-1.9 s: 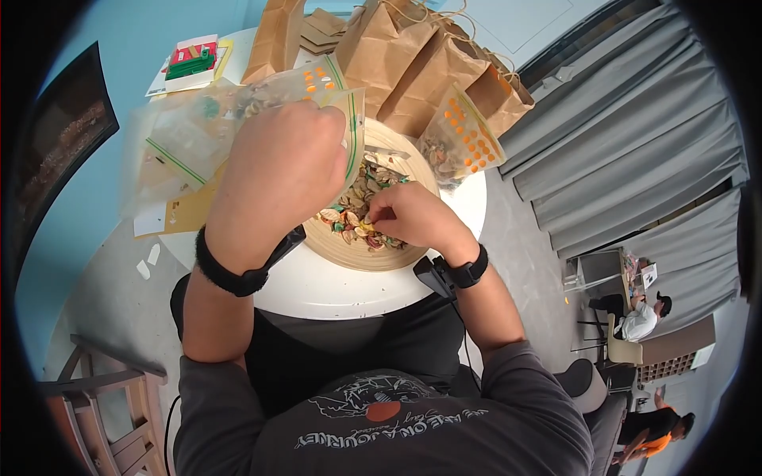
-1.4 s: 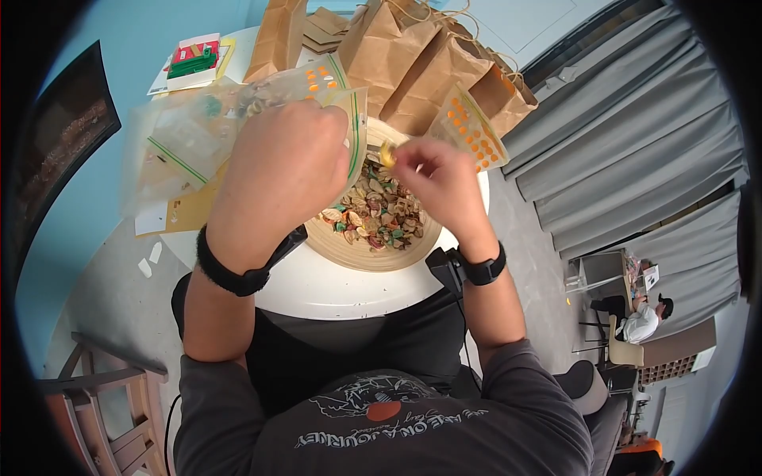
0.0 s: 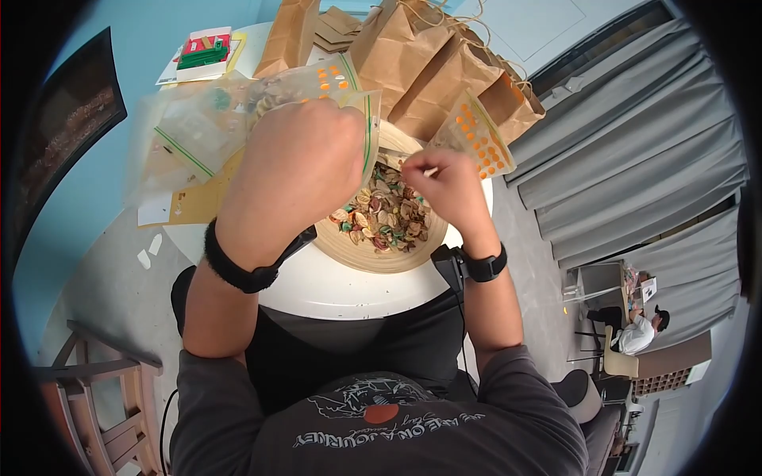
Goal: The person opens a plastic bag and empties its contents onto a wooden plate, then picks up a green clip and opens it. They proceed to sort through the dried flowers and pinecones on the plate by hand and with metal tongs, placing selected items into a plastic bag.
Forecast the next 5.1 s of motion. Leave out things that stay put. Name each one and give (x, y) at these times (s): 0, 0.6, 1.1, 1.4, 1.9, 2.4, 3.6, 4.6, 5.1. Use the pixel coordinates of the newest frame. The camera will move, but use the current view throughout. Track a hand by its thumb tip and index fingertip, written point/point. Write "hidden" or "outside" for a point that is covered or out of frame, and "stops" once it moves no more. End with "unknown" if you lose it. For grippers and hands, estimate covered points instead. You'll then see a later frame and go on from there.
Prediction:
left hand: (341, 143)/(326, 145) (332, 139)/(317, 142) (338, 142)/(322, 144) (335, 137)/(321, 141) (334, 141)/(320, 144) (338, 140)/(324, 143) (337, 137)/(320, 141) (332, 139)/(316, 140) (317, 134)/(304, 137)
right hand: (409, 172)/(407, 166) (411, 190)/(410, 184) (409, 150)/(412, 139) (401, 141)/(405, 124) (413, 211)/(415, 201) (417, 144)/(417, 143) (387, 196)/(384, 183) (382, 134)/(380, 115) (343, 213)/(339, 183)

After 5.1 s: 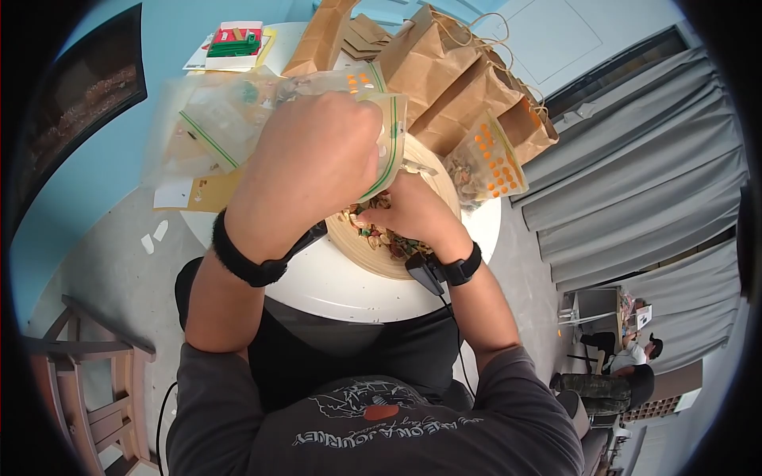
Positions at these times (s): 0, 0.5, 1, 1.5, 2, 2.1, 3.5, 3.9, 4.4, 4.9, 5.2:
clear zip bag with green seal and white dots: (383, 143) (371, 153) (360, 153) (370, 150) (381, 146) (386, 148) (392, 137) (400, 140) (394, 138) (374, 136) (361, 137)
left hand: (357, 138)/(344, 139) (339, 151)/(325, 151) (323, 150)/(309, 153) (336, 150)/(320, 151) (356, 147)/(342, 148) (362, 148)/(348, 148) (374, 131)/(359, 134) (385, 138)/(367, 139) (377, 132)/(360, 134) (344, 131)/(327, 133) (324, 136)/(310, 139)
right hand: (365, 217)/(363, 189) (361, 212)/(359, 185) (362, 215)/(361, 191) (369, 212)/(370, 194) (382, 212)/(383, 198) (394, 201)/(397, 188) (402, 219)/(401, 207) (438, 149)/(442, 141) (396, 194)/(395, 174) (375, 203)/(376, 183) (369, 197)/(369, 183)

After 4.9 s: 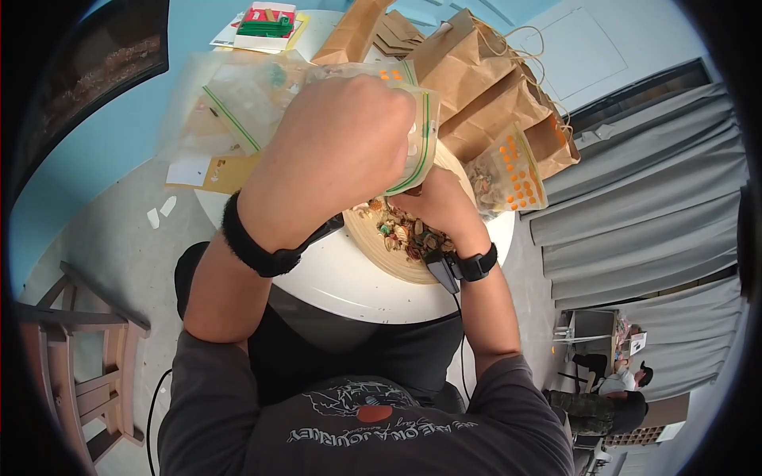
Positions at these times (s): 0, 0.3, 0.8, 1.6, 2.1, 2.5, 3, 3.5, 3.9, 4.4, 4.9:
clear zip bag with green seal and white dots: (414, 137) (403, 136) (396, 140) (406, 133) (412, 137) (413, 138) (407, 137) (410, 132) (428, 143) (430, 147) (338, 94)
metal tongs: (444, 171) (444, 171) (444, 171) (444, 171) (444, 171) (444, 171) (444, 171) (444, 171) (444, 171) (444, 171) (409, 156)
left hand: (385, 127)/(366, 127) (365, 129)/(349, 131) (357, 135)/(342, 135) (373, 120)/(359, 122) (383, 123)/(372, 123) (385, 125)/(375, 123) (385, 121)/(374, 118) (396, 118)/(382, 116) (413, 132)/(413, 128) (420, 132)/(424, 127) (306, 46)/(313, 40)
right hand: (398, 203)/(400, 182) (392, 196)/(392, 181) (427, 166)/(429, 156) (371, 206)/(372, 174) (375, 193)/(371, 166) (404, 197)/(399, 185) (443, 132)/(448, 116) (446, 247)/(445, 217) (452, 234)/(445, 225) (489, 195)/(492, 183) (419, 173)/(424, 154)

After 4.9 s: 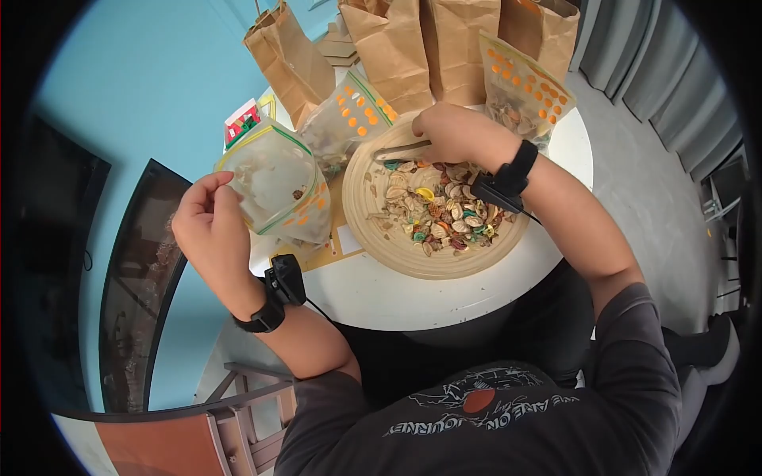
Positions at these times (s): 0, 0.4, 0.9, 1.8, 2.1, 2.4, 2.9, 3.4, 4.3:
clear zip bag with green seal and white dots: (276, 184) (297, 184) (350, 170) (367, 165) (367, 163) (358, 168) stops
metal tongs: (411, 150) (399, 134) (458, 139) (477, 140) (494, 119) (464, 123) (448, 146) (443, 157) (444, 135)
left hand: (222, 188)/(227, 174) (253, 179)/(260, 167) (320, 171)/(324, 159) (346, 168)/(349, 158) (343, 165)/(346, 155) (336, 169)/(336, 164) (326, 174)/(326, 167) (332, 169)/(333, 165) (335, 167)/(337, 165)
right hand: (429, 159)/(423, 136) (435, 141)/(430, 126) (460, 156)/(460, 141) (472, 179)/(462, 158) (479, 155)/(474, 141) (437, 148)/(433, 121) (446, 183)/(443, 159) (435, 191)/(444, 180) (432, 158)/(439, 149)

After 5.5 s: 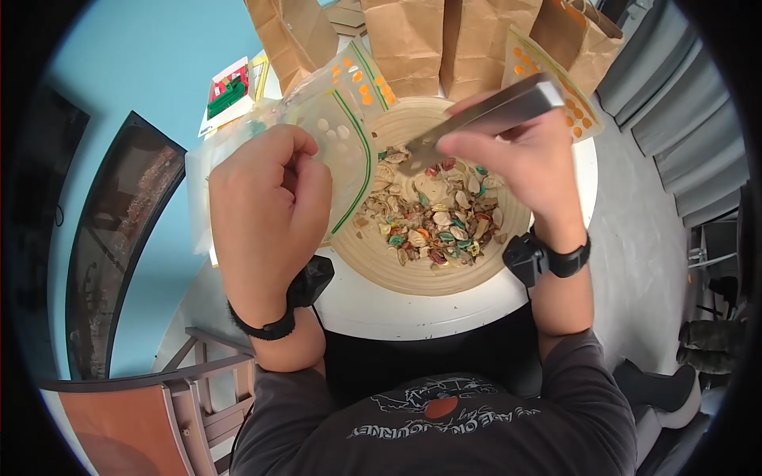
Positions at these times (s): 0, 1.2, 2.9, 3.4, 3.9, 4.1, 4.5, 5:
metal tongs: (486, 121) (495, 117) (493, 116) (475, 130) (484, 128) (505, 116) (506, 123) (461, 139)
right hand: (454, 132)/(460, 106) (458, 131)/(461, 112) (467, 135)/(473, 125) (458, 152)/(470, 143) (465, 144)/(480, 137) (480, 125)/(481, 100) (475, 137)/(483, 115) (441, 163)/(454, 155)

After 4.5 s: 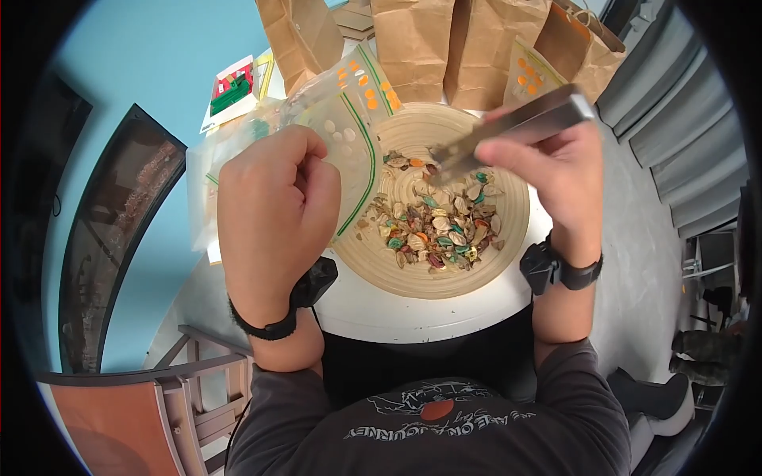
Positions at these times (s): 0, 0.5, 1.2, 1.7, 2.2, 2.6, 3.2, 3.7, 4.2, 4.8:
metal tongs: (510, 132) (464, 146) (511, 135) (509, 169) (507, 161) (523, 142) (532, 145) (502, 171) (547, 146) (491, 151)
right hand: (479, 144)/(487, 123) (444, 169)/(456, 162) (490, 155)/(492, 120) (497, 209)/(499, 191) (496, 190)/(500, 176) (501, 164)/(503, 144) (510, 157)/(516, 125) (490, 200)/(498, 184) (511, 170)/(519, 119) (473, 177)/(488, 166)

